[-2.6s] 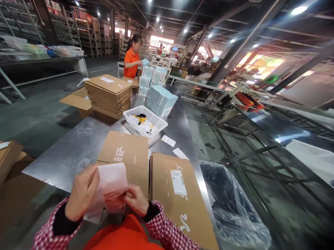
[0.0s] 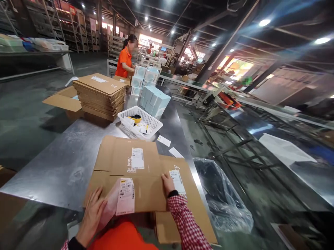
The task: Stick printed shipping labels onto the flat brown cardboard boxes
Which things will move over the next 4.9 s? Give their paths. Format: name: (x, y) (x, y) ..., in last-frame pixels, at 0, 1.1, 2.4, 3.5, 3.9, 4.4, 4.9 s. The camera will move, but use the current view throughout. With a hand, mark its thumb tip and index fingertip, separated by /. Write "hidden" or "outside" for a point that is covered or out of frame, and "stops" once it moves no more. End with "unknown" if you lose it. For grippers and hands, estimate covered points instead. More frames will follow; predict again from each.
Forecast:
strip of label backing paper: (115, 200) (104, 212) (109, 209) (120, 213) (111, 203) (108, 217) (102, 207)
flat brown cardboard box: (130, 176) (184, 187) (184, 187) hidden hidden hidden hidden
flat brown cardboard box: (105, 154) (105, 154) (105, 154) (179, 194) (182, 197) stops
white printed shipping label: (137, 158) (181, 174) (181, 174) hidden hidden hidden hidden
white printed shipping label: (126, 197) (108, 194) (127, 158) (178, 174) (179, 182) stops
white printed shipping label: hidden hidden hidden hidden (127, 217) (111, 202) (127, 158)
left hand: (105, 201)/(107, 202) (104, 198)/(104, 197) (103, 198)/(107, 199) (110, 202)/(115, 199) (99, 192)/(99, 188) (109, 199)/(109, 192) (100, 195)/(101, 201)
right hand: (163, 174)/(161, 177) (106, 199)/(110, 195) (124, 155)/(129, 144) (208, 190)/(206, 186) (125, 223)/(117, 211) (115, 200)/(116, 193) (130, 152)/(130, 153)

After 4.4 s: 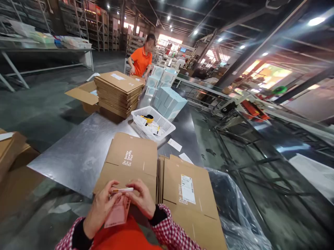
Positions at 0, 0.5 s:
strip of label backing paper: (117, 208) (110, 198)
white printed shipping label: (121, 194) (138, 156)
left hand: (120, 191)/(119, 185) (110, 186)/(110, 192)
right hand: (125, 194)/(126, 187) (142, 151)/(141, 151)

